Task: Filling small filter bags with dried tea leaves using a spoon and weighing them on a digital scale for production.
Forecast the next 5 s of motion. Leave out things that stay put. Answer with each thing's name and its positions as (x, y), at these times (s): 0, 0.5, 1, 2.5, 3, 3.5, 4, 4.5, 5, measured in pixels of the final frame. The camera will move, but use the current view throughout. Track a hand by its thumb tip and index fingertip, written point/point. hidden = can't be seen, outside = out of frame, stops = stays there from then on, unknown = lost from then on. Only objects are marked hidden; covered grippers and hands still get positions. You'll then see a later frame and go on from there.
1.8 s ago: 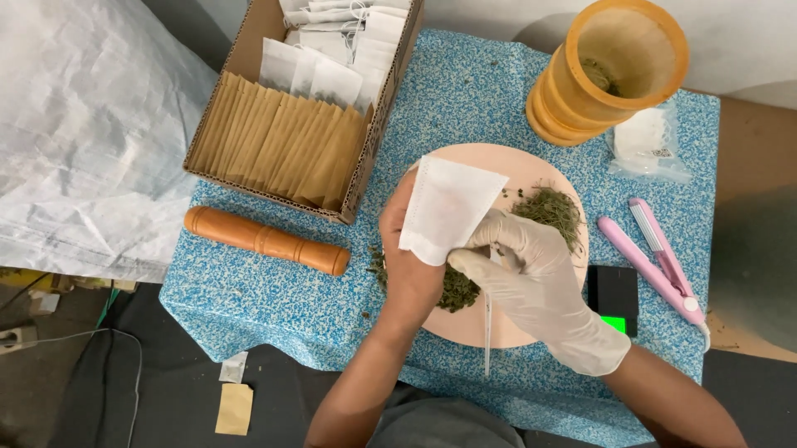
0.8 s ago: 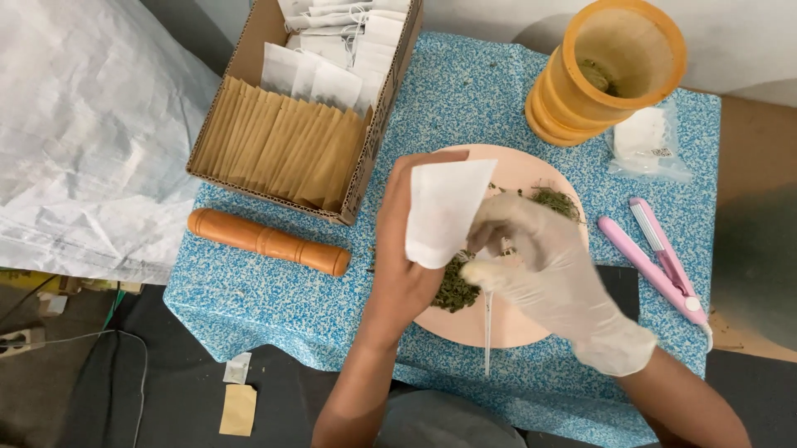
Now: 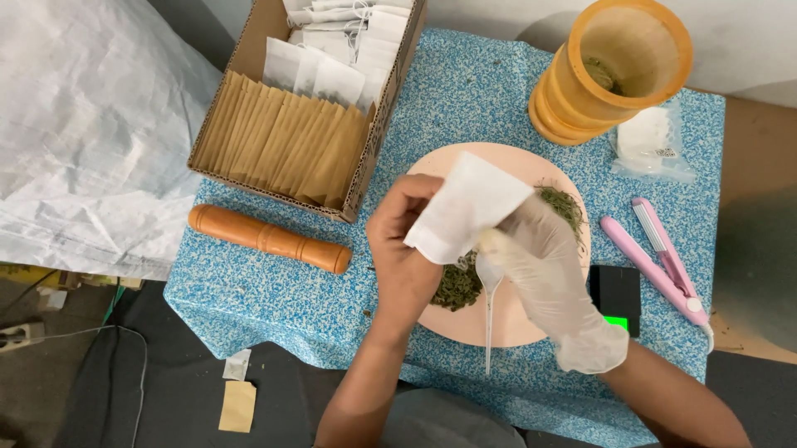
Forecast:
white drawstring filter bag: (468, 205) (481, 254) (485, 237) (497, 190) (492, 189) (504, 187) (471, 190) (488, 228) (453, 225)
left hand: (458, 203)/(454, 190) (493, 248)/(475, 250) (499, 241)/(499, 201) (481, 181)/(469, 152) (467, 157)/(490, 138) (480, 163)/(491, 156) (453, 174)/(450, 158) (450, 263)/(466, 225) (480, 281)/(438, 168)
right hand: (470, 236)/(481, 197) (502, 238)/(497, 229) (508, 214)/(499, 195) (468, 243)/(461, 265) (469, 244)/(457, 251) (472, 244)/(454, 249) (494, 250)/(472, 277) (515, 212)/(509, 199) (490, 202)/(461, 183)

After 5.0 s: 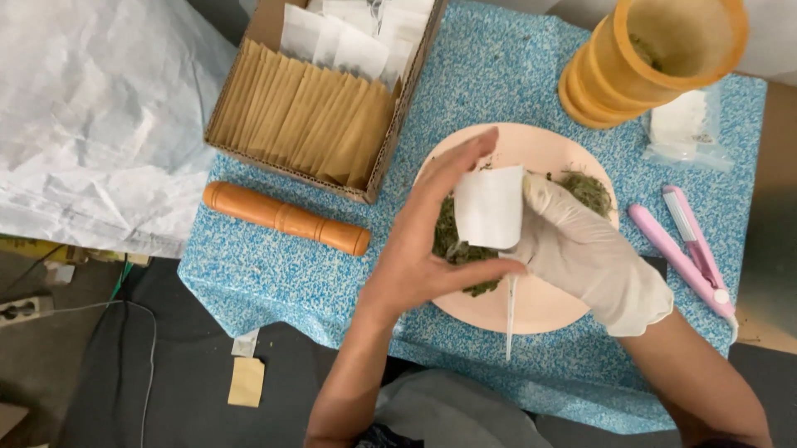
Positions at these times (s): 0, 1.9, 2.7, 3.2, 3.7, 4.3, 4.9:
white drawstring filter bag: (489, 207) (416, 241) (414, 235) (414, 235) (414, 228) (390, 232) (351, 252)
left hand: (520, 266)/(485, 144) (446, 258)/(407, 187) (444, 251)/(403, 178) (443, 253)/(403, 180) (438, 246)/(402, 177) (407, 247)/(383, 180) (369, 274)/(338, 198)

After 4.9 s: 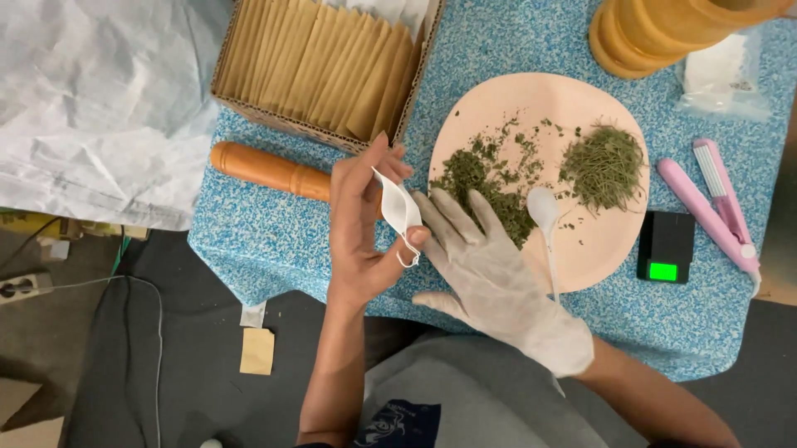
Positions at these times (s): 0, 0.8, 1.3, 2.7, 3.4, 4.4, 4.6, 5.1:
white drawstring filter bag: (398, 205) (368, 218) (374, 221) (496, 196) (490, 188) (520, 165) (523, 168) (515, 169)
white plastic spoon: (549, 246) (549, 246) (549, 246) (604, 140) (575, 161) (620, 148) (607, 143) (553, 152)
left hand: (418, 229)/(383, 146) (390, 238)/(347, 152) (393, 244)/(352, 158) (505, 218)/(503, 156) (505, 216)/(493, 151) (538, 192)/(539, 119) (537, 190)/(545, 125) (525, 187)/(524, 130)
right hand: (408, 299)/(406, 216) (438, 210)/(430, 209) (431, 203)/(448, 226) (616, 147)/(618, 149) (597, 158)/(570, 154) (667, 158)/(616, 142) (651, 150)/(607, 140) (585, 132)/(584, 156)

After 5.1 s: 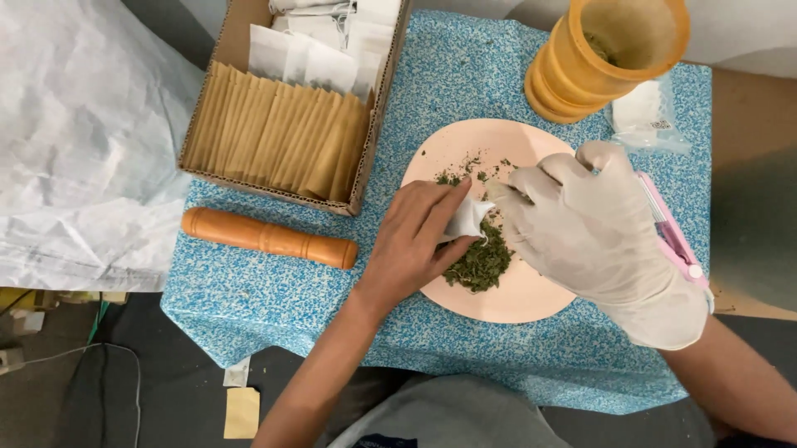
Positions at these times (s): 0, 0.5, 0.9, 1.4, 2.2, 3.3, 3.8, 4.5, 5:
white drawstring filter bag: (466, 219) (444, 226) (444, 216) (459, 215) (438, 238) (443, 211) stops
white plastic spoon: (488, 207) (461, 208) (422, 210) (465, 199) hidden (530, 139) (529, 160) (562, 143) (575, 147)
left hand: (478, 234)/(467, 185) (461, 229)/(452, 195) (461, 230)/(441, 186) (478, 231)/(458, 175) (479, 234)/(468, 178) (462, 222)/(456, 178) (461, 222)/(455, 178) (464, 225)/(453, 172) (465, 227)/(454, 174)
right hand: (520, 185)/(522, 205) (483, 175)/(492, 211) (469, 206)/(495, 100) (458, 192)/(470, 187) (467, 192)/(462, 190) (520, 143)/(519, 140) (510, 165)/(510, 161) (558, 130)/(545, 135) (560, 155)/(547, 157)

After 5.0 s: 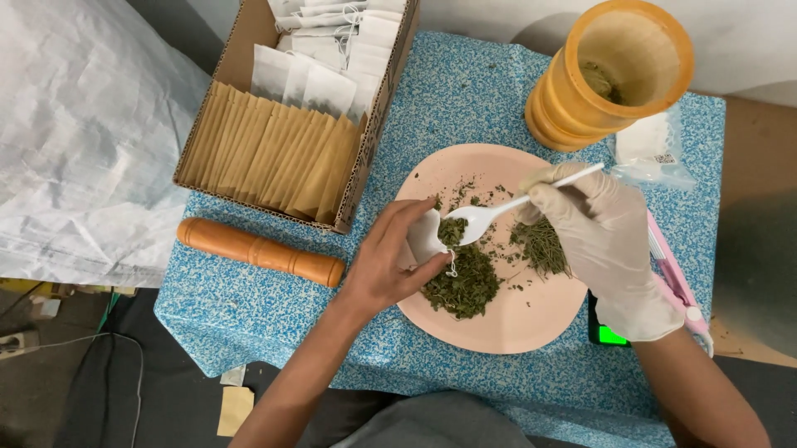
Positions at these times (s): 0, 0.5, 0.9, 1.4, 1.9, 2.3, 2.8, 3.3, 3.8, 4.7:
white drawstring filter bag: (425, 238) (430, 242) (428, 237) (413, 227) (398, 233) (403, 231) (415, 232) (425, 239) (426, 243) (431, 242)
white plastic spoon: (522, 200) (510, 230) (519, 236) (501, 177) (488, 182) (477, 211) (494, 195) (525, 187) (523, 198) (506, 238)
left hand: (445, 253)/(434, 201) (449, 254)/(439, 205) (445, 254)/(431, 200) (434, 238)/(412, 193) (421, 240)/(388, 200) (427, 238)/(396, 200) (436, 242)/(411, 199) (445, 255)/(433, 207) (449, 256)/(434, 211) (452, 256)/(438, 211)
right hand: (539, 190)/(526, 191) (520, 230)/(522, 221) (519, 242)/(528, 228) (515, 177)/(507, 168) (494, 177)/(485, 174) (489, 197)/(480, 201) (508, 171)/(496, 179) (552, 160)/(535, 169) (539, 183)/(527, 181) (509, 245)/(511, 229)

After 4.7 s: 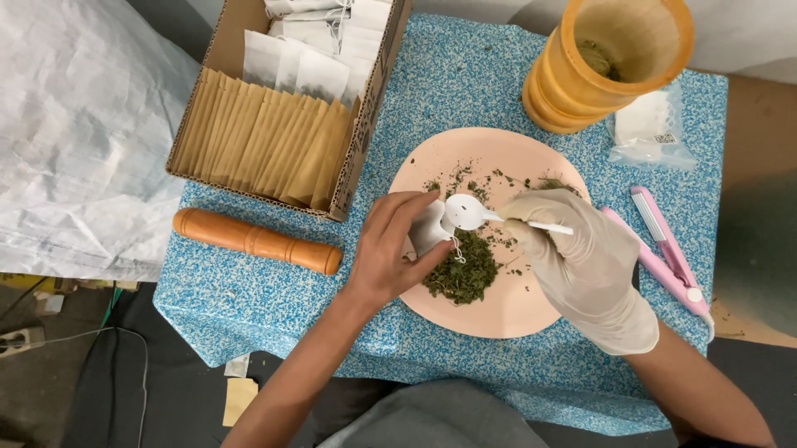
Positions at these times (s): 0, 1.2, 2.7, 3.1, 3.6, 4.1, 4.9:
white plastic spoon: (504, 219) (491, 195) (519, 176) (514, 189) (498, 210) (521, 214) (476, 191)
left hand: (451, 241)/(436, 195) (453, 244)/(444, 197) (450, 245)/(435, 189) (451, 247)/(436, 194) (458, 254)/(444, 201) (445, 237)/(430, 186) (444, 231)/(422, 182)
right hand: (507, 226)/(509, 210) (493, 179)/(486, 188) (537, 158)/(522, 159) (526, 177)/(518, 177) (503, 209)/(501, 195) (533, 205)/(523, 197) (488, 176)/(477, 180)

